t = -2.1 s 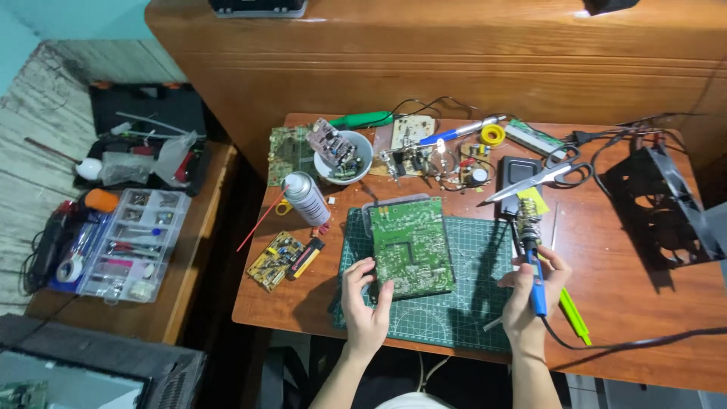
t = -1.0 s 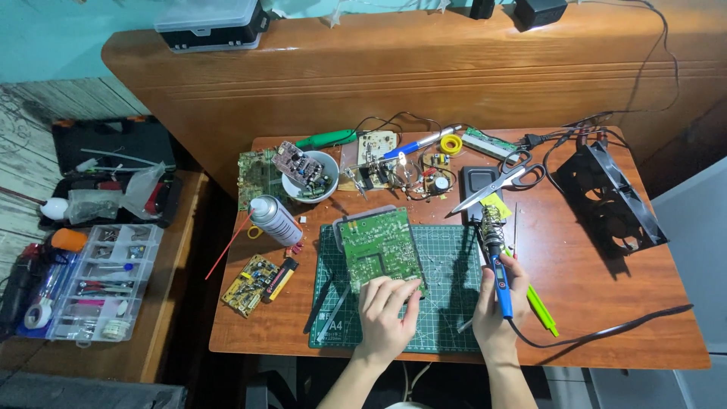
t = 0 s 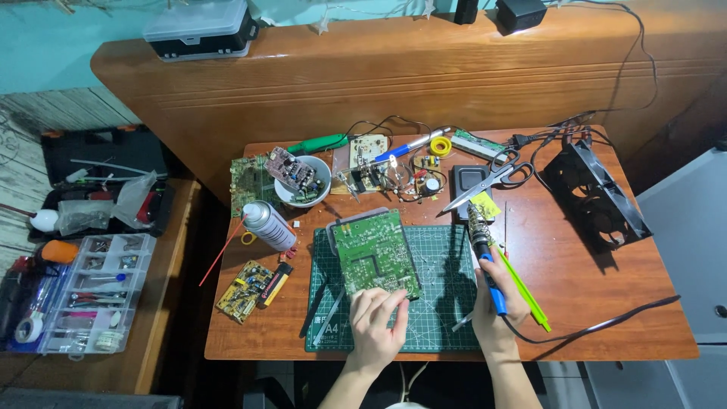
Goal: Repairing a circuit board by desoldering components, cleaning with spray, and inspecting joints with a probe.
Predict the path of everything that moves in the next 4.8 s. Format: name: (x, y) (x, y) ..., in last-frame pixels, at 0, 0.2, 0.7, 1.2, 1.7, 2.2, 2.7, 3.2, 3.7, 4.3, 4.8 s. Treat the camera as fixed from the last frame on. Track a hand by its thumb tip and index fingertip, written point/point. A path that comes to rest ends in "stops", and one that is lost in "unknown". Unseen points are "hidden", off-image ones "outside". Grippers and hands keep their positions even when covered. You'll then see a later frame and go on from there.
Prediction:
blue soldering iron with display: (491, 278) (494, 278) (498, 276) (500, 277) (487, 277) (491, 283) (523, 322) (488, 286) (458, 273) (456, 275) (454, 291)
left hand: (405, 299)/(406, 293) (431, 278)/(434, 274) (477, 247)/(473, 249) (475, 250)/(473, 250) (472, 247)/(471, 251) (475, 249)/(472, 245) (438, 245)/(441, 242) (346, 286)/(345, 282) (345, 284)/(345, 278) (363, 287)/(349, 272) (379, 293)/(351, 265)
right hand: (479, 271)/(480, 264) (480, 271)/(485, 260) (486, 270)/(495, 257) (487, 270)/(496, 258) (483, 277)/(475, 267) (482, 278)/(481, 262) (512, 319)/(517, 306) (501, 291)/(498, 265) (458, 275)/(452, 265) (462, 281)/(452, 269) (444, 285)/(441, 273)

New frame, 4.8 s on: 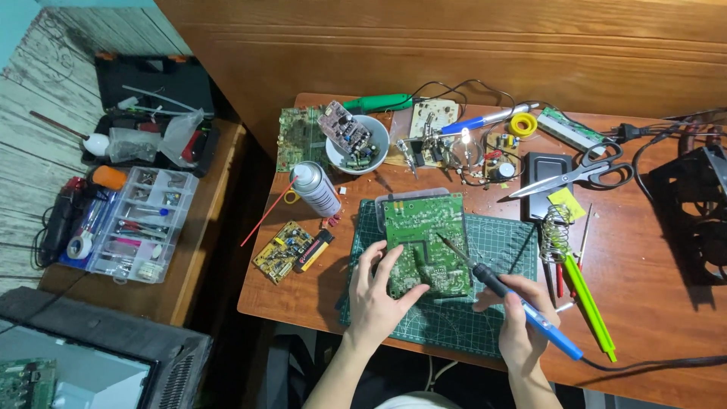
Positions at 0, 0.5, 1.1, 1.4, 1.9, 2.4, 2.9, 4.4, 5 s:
blue soldering iron with display: (517, 302) (512, 318) (512, 331) (512, 336) (516, 340) (516, 338) (513, 343) (506, 335) (507, 336)
left hand: (426, 284)/(401, 249) (431, 292)/(399, 244) (431, 289)/(408, 248) (429, 291)/(411, 255) (431, 296)/(410, 262) (429, 302)/(408, 257) stops
right hand: (507, 294)/(504, 278) (489, 299)/(498, 293) (492, 308)/(496, 304) (494, 314)/(497, 308) (501, 316)/(505, 310) (500, 316)/(505, 315) (494, 318)/(496, 319) (487, 312)/(488, 314) (490, 312)/(491, 315)

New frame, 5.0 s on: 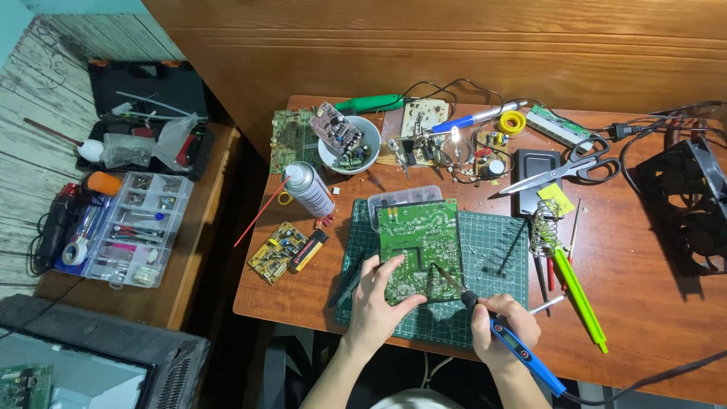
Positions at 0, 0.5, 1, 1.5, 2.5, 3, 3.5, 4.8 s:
blue soldering iron with display: (499, 329) (508, 323) (513, 308) (505, 309) (479, 317) (476, 307) (466, 297) (562, 328)
left hand: (423, 300)/(400, 259) (422, 299)/(400, 259) (423, 298)/(399, 256) (423, 298)/(398, 254) (455, 308)/(456, 300) (450, 315)/(440, 300) unknown
right hand: (481, 306)/(483, 310) (490, 304)/(491, 303) (491, 294)/(496, 284) (487, 296)/(492, 282) (462, 308)/(468, 294) (466, 302)/(468, 290) (465, 302)/(461, 286) (551, 310)/(558, 306)

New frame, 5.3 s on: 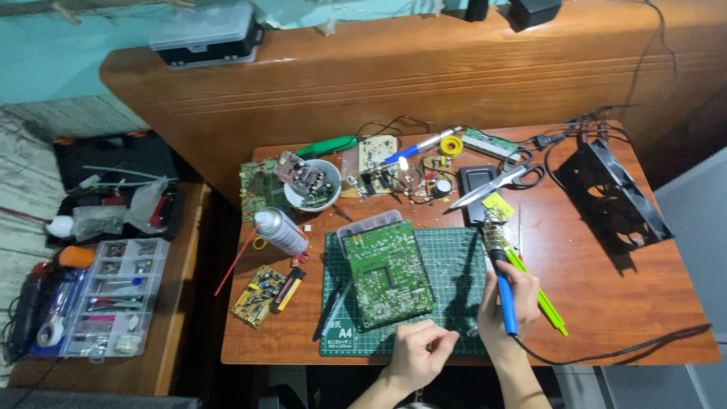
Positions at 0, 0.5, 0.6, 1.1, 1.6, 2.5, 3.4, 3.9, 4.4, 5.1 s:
blue soldering iron with display: (503, 286) (501, 268) stops
left hand: (455, 332)/(448, 347) (411, 327)/(403, 353) (399, 324)/(393, 349) (405, 324)/(387, 291) (392, 316)/(379, 295) stops
right hand: (491, 273)/(501, 264) (484, 280)/(506, 260) (479, 286)/(498, 270) (451, 303)/(448, 299) (446, 318)/(444, 310) (459, 296)/(456, 292) (448, 318)/(446, 300) (440, 320)/(439, 293) (425, 354)/(427, 323) (431, 350)/(436, 310)

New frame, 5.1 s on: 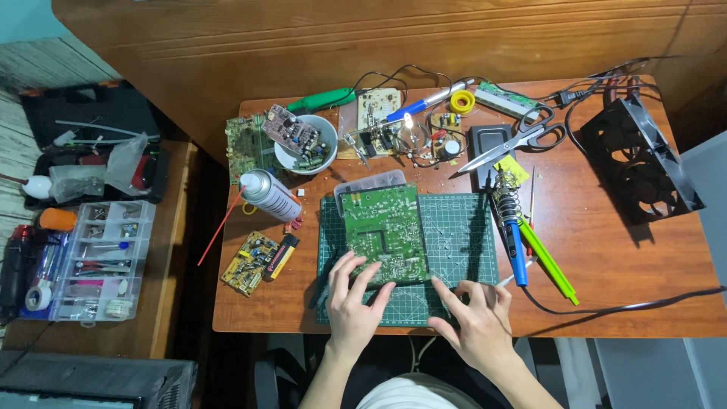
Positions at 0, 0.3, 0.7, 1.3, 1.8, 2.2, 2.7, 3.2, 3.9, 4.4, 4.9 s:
right hand: (430, 320)/(437, 280) (431, 311)/(441, 275) (423, 322)/(428, 285) (424, 307)/(439, 271) (426, 320)/(435, 285) (429, 314)/(440, 279) (441, 307)/(451, 276) (442, 304)/(448, 281) (404, 308)/(409, 282) (397, 301)/(414, 274) (402, 290)/(423, 266)

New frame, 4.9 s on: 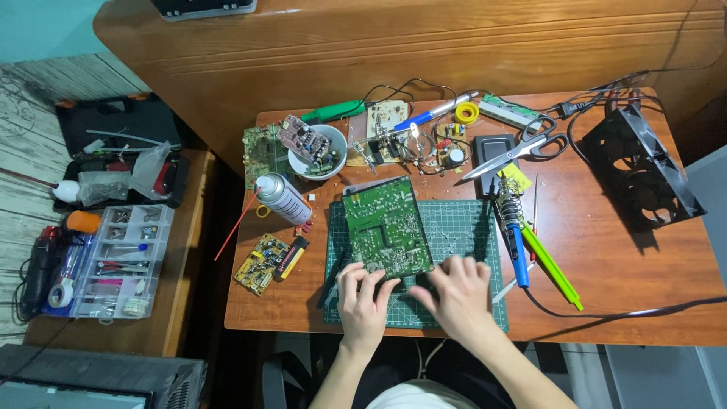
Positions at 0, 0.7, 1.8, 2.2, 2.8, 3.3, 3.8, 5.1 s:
large green circuit board: (387, 228) (387, 231) (390, 246) stops
left hand: (394, 279)/(383, 273) (398, 278)/(384, 282) (377, 290)/(377, 275) (380, 291)/(372, 274) (365, 209)/(358, 190) (386, 182)/(383, 180) (377, 194)/(371, 180) (443, 310)/(443, 309)
right hand: (408, 292)/(429, 270) (453, 268)/(449, 249) (438, 282)/(432, 264) (431, 271)/(420, 257) (424, 271)/(425, 250) (425, 273)/(427, 252) (428, 280)/(434, 258) (503, 248)/(521, 253)

